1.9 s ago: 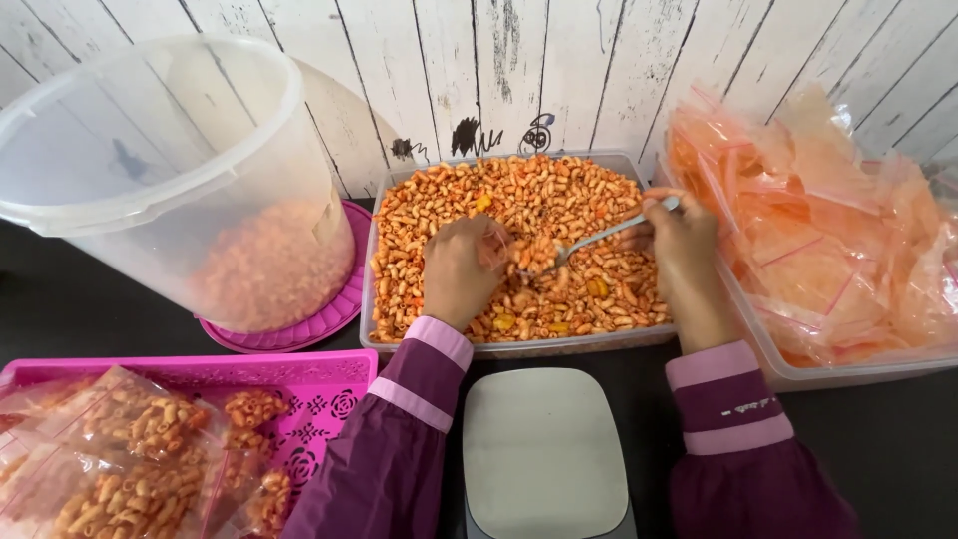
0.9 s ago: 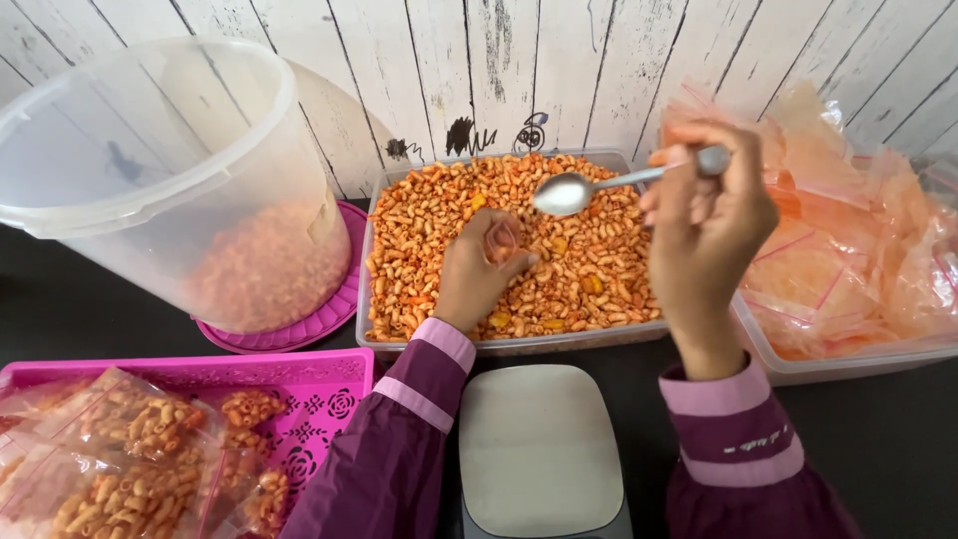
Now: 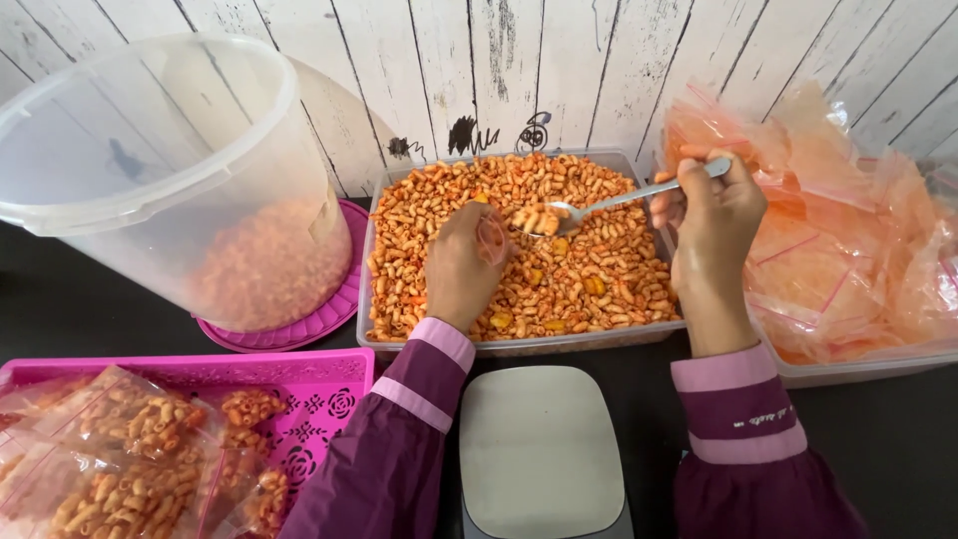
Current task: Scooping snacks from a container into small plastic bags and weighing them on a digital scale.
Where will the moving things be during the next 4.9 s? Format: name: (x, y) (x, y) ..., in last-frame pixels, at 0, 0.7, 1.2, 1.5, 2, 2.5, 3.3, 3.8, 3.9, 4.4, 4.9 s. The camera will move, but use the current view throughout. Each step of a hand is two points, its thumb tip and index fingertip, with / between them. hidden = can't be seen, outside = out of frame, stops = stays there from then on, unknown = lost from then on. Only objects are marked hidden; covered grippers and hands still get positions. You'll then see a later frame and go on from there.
metal spoon: (621, 199) (597, 205) (589, 239) (572, 257) stops
small clear zip bag: (493, 241) (498, 240) (505, 266) (524, 265) (540, 287) (547, 437) (548, 437) (552, 432) (555, 431) (457, 380) outside
left hand: (515, 248)/(498, 222) (522, 241)/(507, 214) (499, 210)/(531, 198) (517, 208)/(555, 187) (546, 270)/(538, 243) (526, 408)/(532, 389) (497, 382)/(494, 351) (522, 393)/(521, 360) (538, 387)/(541, 359) (439, 359)/(435, 367) outside
right hand: (686, 165)/(687, 150) (664, 185)/(664, 177) (627, 211)/(634, 192) (571, 218)/(586, 189) (546, 255)/(551, 242) (563, 408)/(557, 391) (591, 363)/(589, 349) (578, 368)/(575, 354) (569, 381)/(567, 349) (467, 349)/(468, 346) (499, 255)/(500, 247)

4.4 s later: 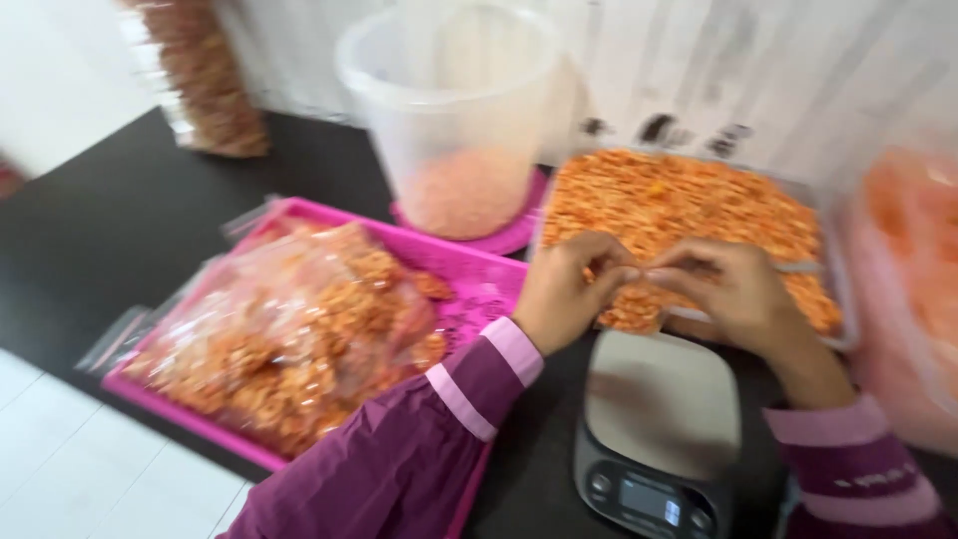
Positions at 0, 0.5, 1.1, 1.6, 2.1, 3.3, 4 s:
small clear zip bag: (635, 301) (308, 287) (435, 299) stops
small clear zip bag: hidden hidden hidden hidden hidden (835, 236) (774, 213)
left hand: (637, 272)/(630, 278) (260, 264)/(264, 259) (417, 294)/(414, 253) (664, 251)/(676, 212) (782, 282)/(794, 266) (800, 226)/(814, 221) (759, 231)/(746, 230)
right hand: (649, 282)/(648, 281) (677, 231)/(678, 226) (694, 230)/(692, 229) (768, 205)/(762, 208) outside (901, 229)/(899, 207) (851, 195)/(858, 179)

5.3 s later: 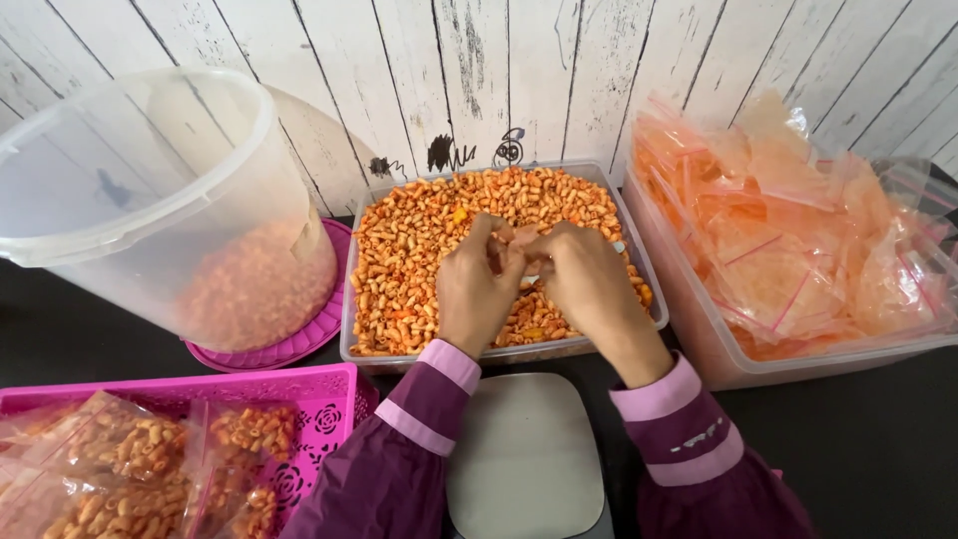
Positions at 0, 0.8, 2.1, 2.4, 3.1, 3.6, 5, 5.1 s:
metal spoon: hidden hidden (547, 253) (528, 266) (549, 223) (578, 202) (565, 199) (606, 182)
small clear zip bag: (519, 247) (516, 264) (459, 237) (452, 240) (487, 251) (462, 242) (477, 247) (479, 246)
left hand: (515, 256)/(510, 242) (543, 274)/(528, 251) (509, 251)/(461, 212) (473, 242)/(454, 211) (513, 262)/(491, 232) (491, 248)/(468, 222) (507, 250)/(489, 216) (497, 232)/(485, 202)
right hand: (545, 261)/(527, 268) (523, 244)/(530, 241) (572, 209)/(558, 206) (548, 235)/(547, 223) (578, 186)/(587, 167) (607, 176)/(605, 153) (606, 182)/(605, 156) (651, 156)/(659, 128)

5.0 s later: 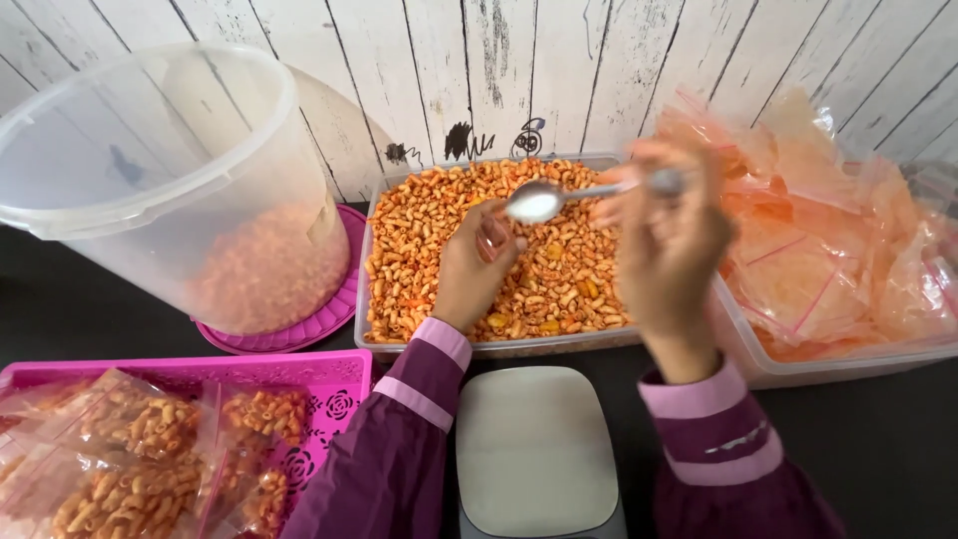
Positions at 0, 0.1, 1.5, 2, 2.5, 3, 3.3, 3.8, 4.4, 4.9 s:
metal spoon: (591, 192) (634, 176) (572, 264) stops
small clear zip bag: (494, 238) (496, 237) (512, 220) (524, 333) (542, 448) (543, 443) (543, 443) (540, 442) (463, 369) (80, 483)
left hand: (524, 242)/(506, 208) (515, 224)/(503, 193) (545, 246)/(527, 208) (517, 305)/(517, 287) (514, 409)/(523, 393) (511, 392)/(505, 352) (511, 397)/(509, 355) (513, 409)/(516, 362) (436, 338)/(433, 349) (39, 448)/(19, 429)
right hand: (638, 175)/(637, 148) (686, 150)/(695, 122) (514, 269)/(525, 221) (541, 303)/(535, 289) (560, 414)/(551, 397) (590, 374)/(588, 352) (595, 375)/(591, 351) (541, 397)/(532, 370) (487, 299)/(487, 291) (529, 247)/(524, 240)

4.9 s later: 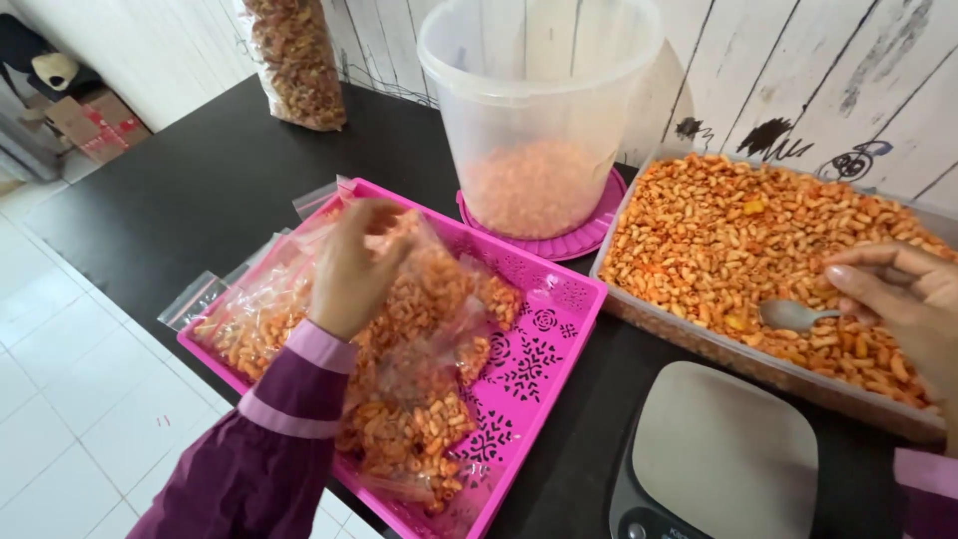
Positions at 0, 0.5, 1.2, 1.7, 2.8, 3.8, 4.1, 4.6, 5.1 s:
left hand: (408, 235)/(402, 216) (643, 263)/(652, 238) (872, 348)/(891, 342) (863, 349)/(879, 349) outside outside outside outside outside
right hand: (831, 270)/(825, 262) (875, 270)/(859, 273) outside outside outside outside outside outside outside

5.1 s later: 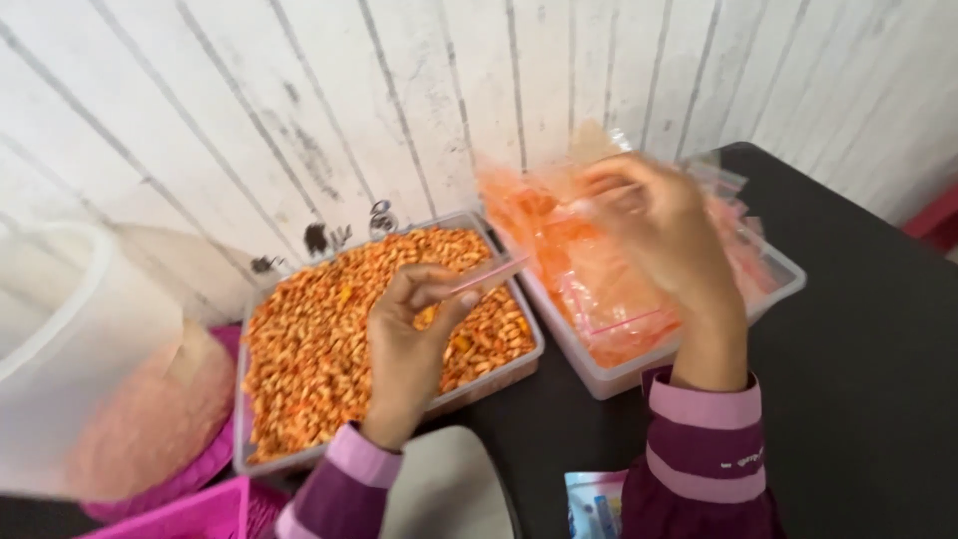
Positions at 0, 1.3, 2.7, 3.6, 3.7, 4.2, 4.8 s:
small clear zip bag: (486, 279) (366, 367) (374, 368) (364, 363) (361, 364) (323, 337) (342, 335)
left hand: (477, 294)/(452, 272) (387, 371)/(359, 340) (379, 363)/(370, 373) (365, 357)/(365, 345) (361, 357)/(365, 346) (338, 345)/(317, 334) (347, 355)/(350, 350)
right hand: (577, 205)/(575, 180) (389, 362)/(372, 356) (384, 353)/(374, 355) (372, 356)/(367, 356) (367, 364)/(361, 362) (368, 347)/(339, 342) (365, 342)/(351, 334)

